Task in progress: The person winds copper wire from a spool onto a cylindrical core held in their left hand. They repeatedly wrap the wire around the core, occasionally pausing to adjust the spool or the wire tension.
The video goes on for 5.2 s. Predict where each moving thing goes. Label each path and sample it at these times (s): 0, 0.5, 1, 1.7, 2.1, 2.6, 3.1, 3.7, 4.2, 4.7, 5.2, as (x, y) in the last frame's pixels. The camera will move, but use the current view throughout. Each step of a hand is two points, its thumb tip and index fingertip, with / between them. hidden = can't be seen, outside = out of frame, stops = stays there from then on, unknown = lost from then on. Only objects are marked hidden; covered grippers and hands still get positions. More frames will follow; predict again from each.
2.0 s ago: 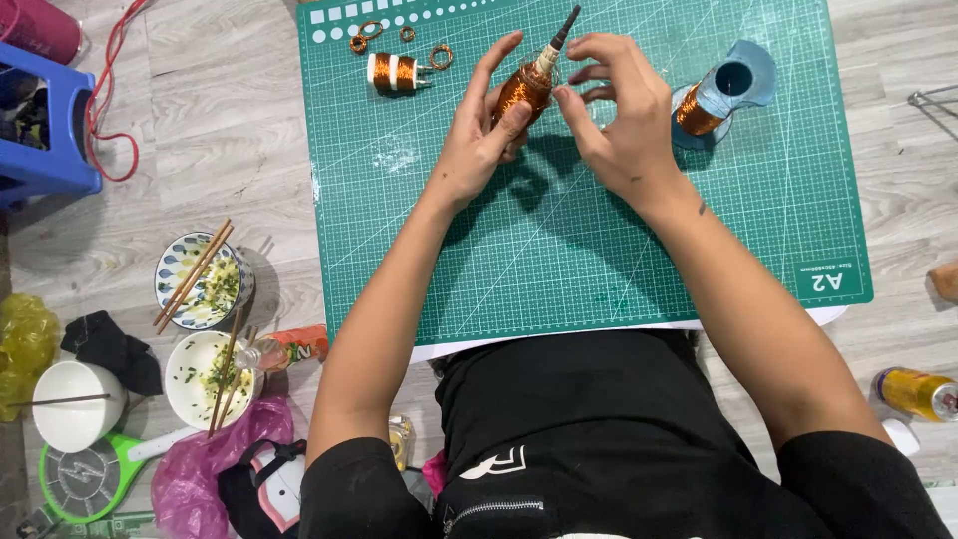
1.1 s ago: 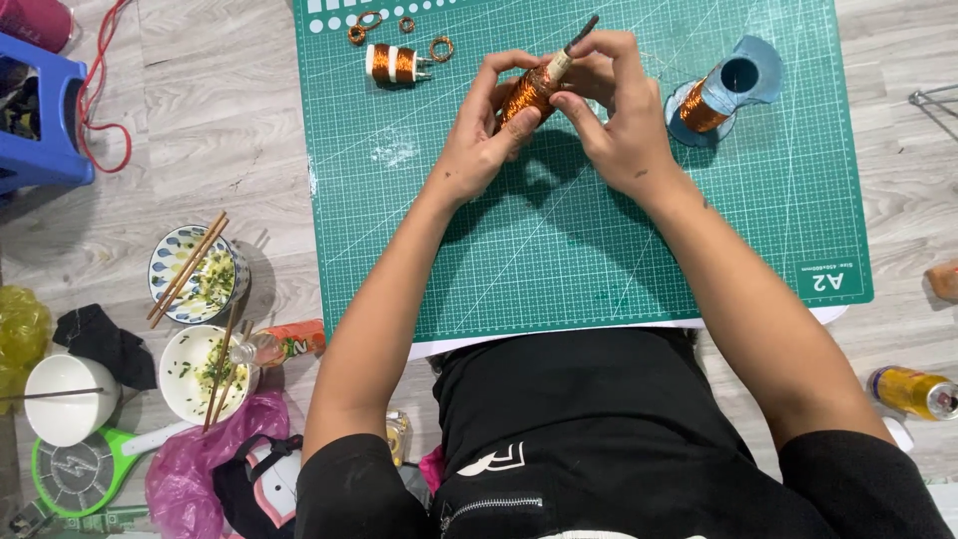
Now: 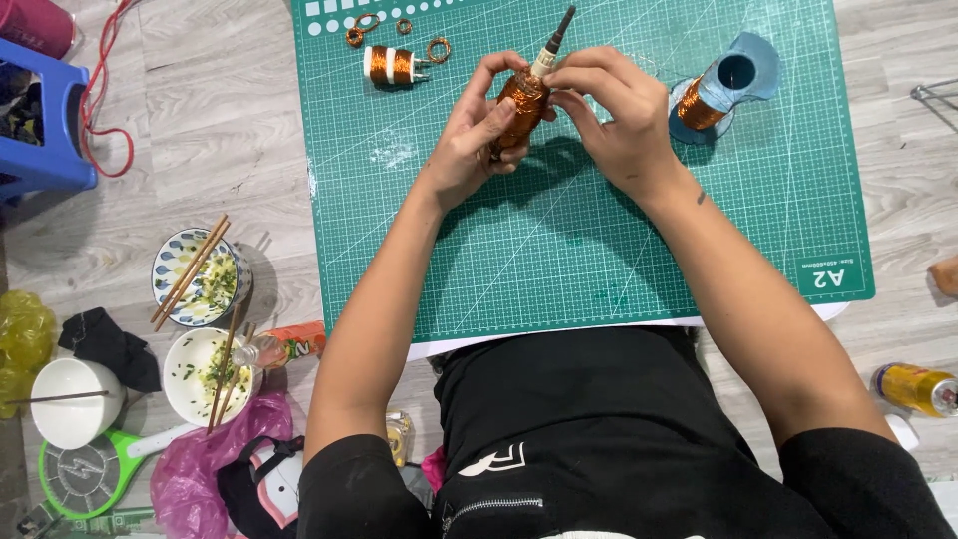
copper-wound core with black tip: (521, 102) (523, 100) (519, 97) (516, 88) (531, 100) (525, 102) (518, 100) (524, 112) (518, 114) (515, 112) (502, 91)
left hand: (518, 107)/(522, 61) (519, 104)/(521, 62) (517, 96)/(530, 63) (518, 88)/(518, 59) (536, 107)/(535, 74) (513, 95)/(540, 66) (510, 92)/(537, 68) (508, 97)/(545, 83) (496, 96)/(532, 87) (522, 139)/(526, 99) (483, 85)/(526, 64)
right hand: (554, 93)/(551, 79) (552, 98)/(556, 84) (552, 103)/(553, 92) (551, 101)/(551, 94) (577, 65)/(583, 64) (567, 85)/(559, 76) (578, 72)/(567, 68) (569, 91)/(561, 77) (561, 91)/(551, 76) (572, 86)/(567, 69) (554, 102)/(546, 89)

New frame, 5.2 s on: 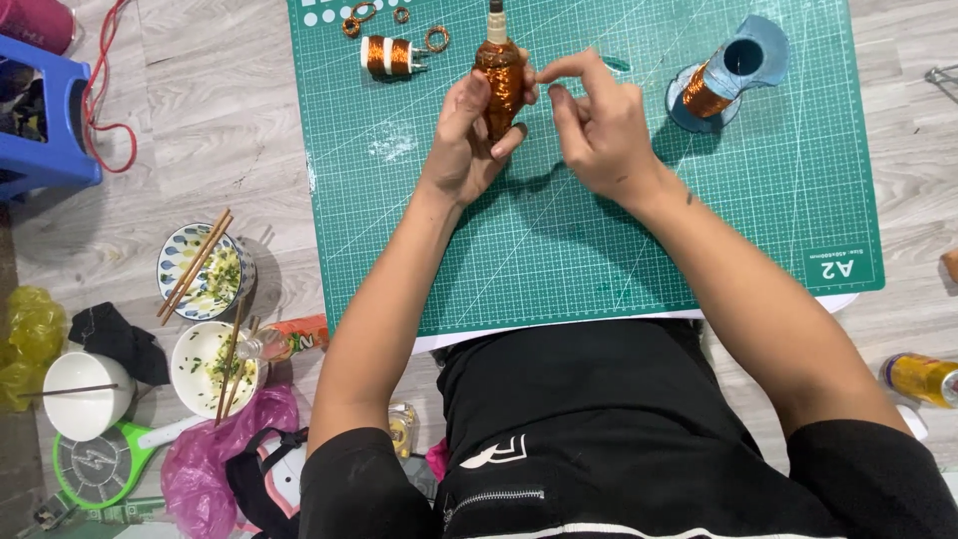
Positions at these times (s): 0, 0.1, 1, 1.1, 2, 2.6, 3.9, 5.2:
copper-wound core with black tip: (500, 81) (493, 74) (505, 76) (506, 77) (484, 67) (464, 66) (470, 114) (425, 50)
left hand: (480, 75)/(524, 52) (468, 65)/(512, 43) (526, 85)/(525, 66) (527, 91)/(520, 61) (502, 68)/(509, 54) (439, 59)/(479, 34) (459, 108)/(504, 86) (436, 47)/(443, 31)
right hand: (553, 91)/(544, 78) (546, 104)/(537, 91) (586, 50)/(584, 51) (588, 48)/(587, 49) (577, 53)/(575, 52) (564, 68)/(563, 64) (573, 82)/(566, 77) (583, 69)/(568, 54)

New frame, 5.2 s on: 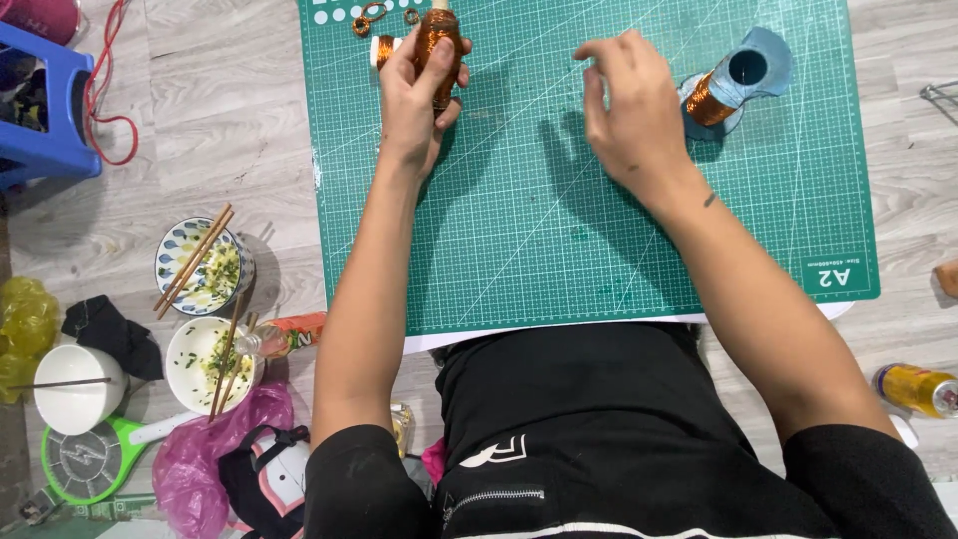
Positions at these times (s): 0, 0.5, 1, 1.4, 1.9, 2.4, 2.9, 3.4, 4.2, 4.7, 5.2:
copper-wound core with black tip: (439, 48) (475, 51) (426, 42) (422, 37) (501, 74) (537, 121) (539, 118) (532, 123) (519, 129) (539, 145) (512, 101)
left hand: (450, 45)/(457, 31) (496, 57)/(484, 18) (435, 40)/(439, 12) (428, 37)/(430, 10) (514, 83)/(525, 35) (541, 155)/(564, 102) (557, 178)/(558, 71) (550, 166)/(545, 104) (543, 165)/(528, 96) (550, 191)/(543, 107) (535, 128)/(512, 63)
right hand: (594, 71)/(580, 56) (518, 154)/(502, 152) (518, 168)/(511, 175) (537, 152)/(538, 147) (619, 36)/(625, 36) outside (527, 82)/(525, 68) (605, 135)/(588, 133) (577, 132)/(559, 138) (534, 133)/(537, 136) (555, 147)/(550, 163)

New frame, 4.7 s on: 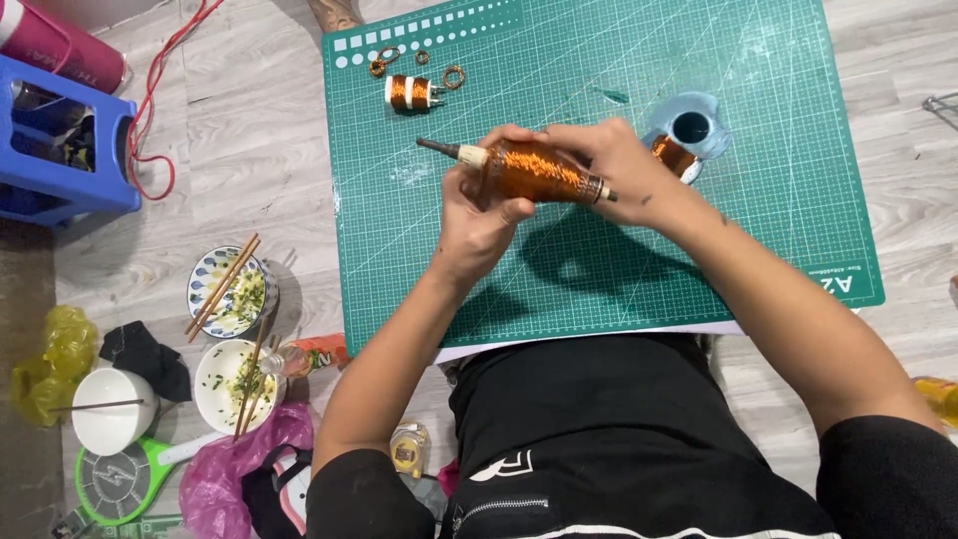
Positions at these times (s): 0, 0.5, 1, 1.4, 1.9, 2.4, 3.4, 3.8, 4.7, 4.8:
copper-wound core with black tip: (531, 171) (511, 137) (508, 158) (515, 100) (518, 101) (514, 139) (530, 167) (535, 181) (545, 160) (542, 159)
left hand: (543, 210)/(535, 139) (531, 159)/(510, 104) (510, 186)/(508, 125) (515, 120)/(502, 72) (553, 123)/(522, 72) (531, 170)/(514, 116) (522, 188)/(529, 143) (524, 195)/(532, 154) (559, 179)/(572, 136) (560, 179)/(569, 135)
right hand: (530, 163)/(533, 166) (548, 174)/(545, 188) (550, 132)/(531, 132) (549, 130)/(557, 150) (554, 137)/(566, 132) (540, 157)/(542, 121) (538, 167)/(554, 149) (551, 170)/(560, 152) (574, 144)/(585, 133) (571, 140)/(586, 130)

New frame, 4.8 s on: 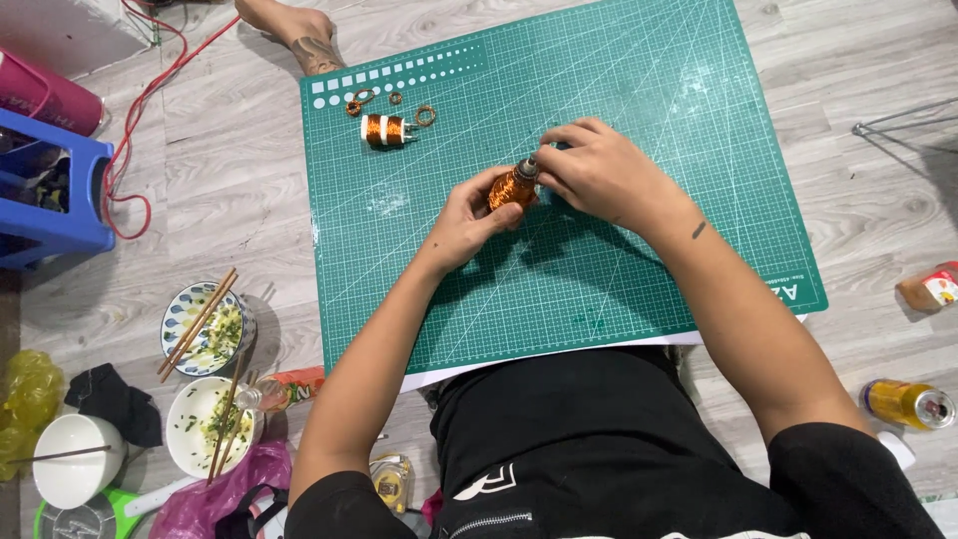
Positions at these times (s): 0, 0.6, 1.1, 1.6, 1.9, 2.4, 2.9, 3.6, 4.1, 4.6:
copper-wound core with black tip: (510, 190) (474, 156) (454, 146) (442, 144) (416, 133) (371, 124) (338, 112) (255, 30) (91, 23) (29, 70)
blue spool of copper wire: hidden (561, 155) (564, 154) (566, 138) (571, 129) (568, 150) (582, 193) (610, 199) (645, 195) (660, 164)
left hand: (526, 207)/(533, 170) (477, 160)/(492, 147) (449, 146)/(469, 134) (440, 143)/(455, 132) (409, 134)/(427, 122) (362, 115)/(382, 115) (322, 100)/(348, 108) outside/(265, 9) outside (2, 49)/(2, 14)
right hand: (535, 174)/(548, 165) (563, 160)/(568, 122) (569, 150)/(566, 112) (549, 150)/(554, 86) (556, 146)/(592, 42) (549, 175)/(556, 143) (568, 237)/(556, 200) (605, 244)/(589, 204) (642, 237)/(625, 187) (641, 200)/(648, 137)

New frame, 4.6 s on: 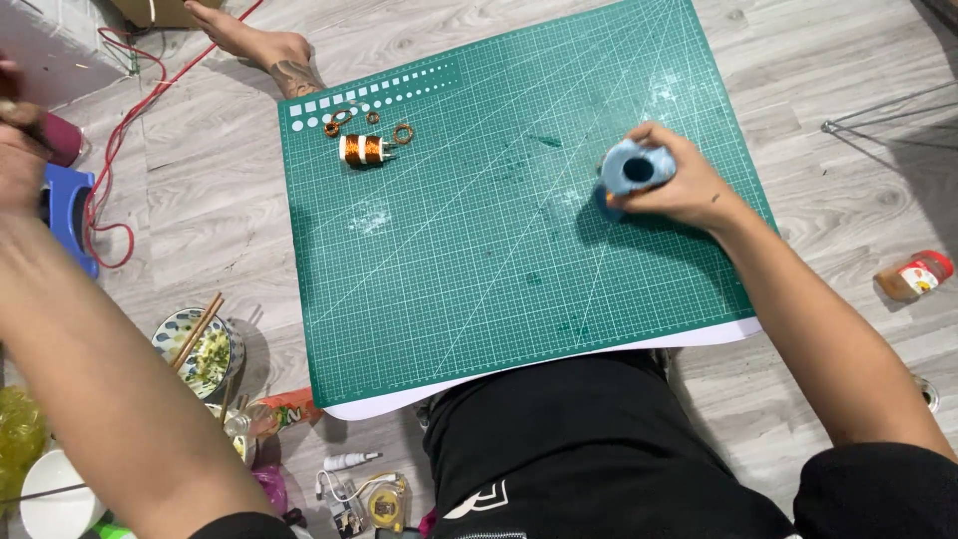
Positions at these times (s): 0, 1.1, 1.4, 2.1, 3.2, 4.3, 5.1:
copper-wound core with black tip: (12, 108) (450, 185) (477, 212) (477, 206) (481, 228) (486, 252) (413, 187)
blue spool of copper wire: (630, 177) (647, 142) (647, 142) (647, 142) (647, 142) hidden (530, 227)
left hand: outside (462, 191)/(466, 193) (489, 232)/(482, 211) (469, 230)/(463, 187) (478, 235)/(463, 213) (472, 269)/(472, 237) (440, 205)/(424, 164)
right hand: (617, 211)/(620, 150) (517, 220)/(501, 214) (548, 226)/(530, 240) (532, 265)/(510, 266) (531, 243)/(525, 247) (489, 193)/(489, 202) (528, 227)/(523, 206)

